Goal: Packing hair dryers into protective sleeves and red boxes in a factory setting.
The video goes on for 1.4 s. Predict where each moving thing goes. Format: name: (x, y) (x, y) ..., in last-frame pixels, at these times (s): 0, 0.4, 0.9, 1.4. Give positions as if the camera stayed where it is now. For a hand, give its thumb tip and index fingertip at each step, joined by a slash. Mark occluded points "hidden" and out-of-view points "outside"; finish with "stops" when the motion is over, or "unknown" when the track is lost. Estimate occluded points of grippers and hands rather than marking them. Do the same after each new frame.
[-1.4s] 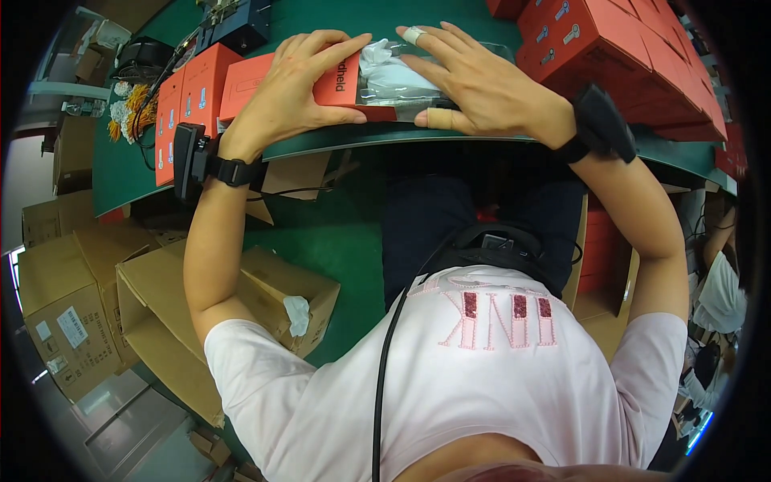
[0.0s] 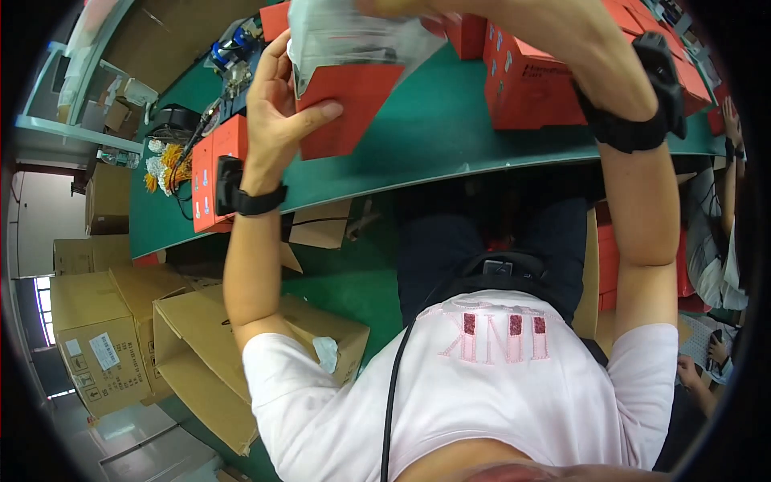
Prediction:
red product box: (341, 106) (355, 100) (333, 108) (368, 119)
hair dryer in clear plastic sleeve: (352, 36) (310, 24) (312, 68) hidden
left hand: (354, 107)/(318, 30) (315, 59)/(283, 12) (297, 74)/(272, 22) (391, 122)/(314, 71)
right hand: outside (295, 30)/outside (347, 75)/outside (346, 93)/(314, 51)

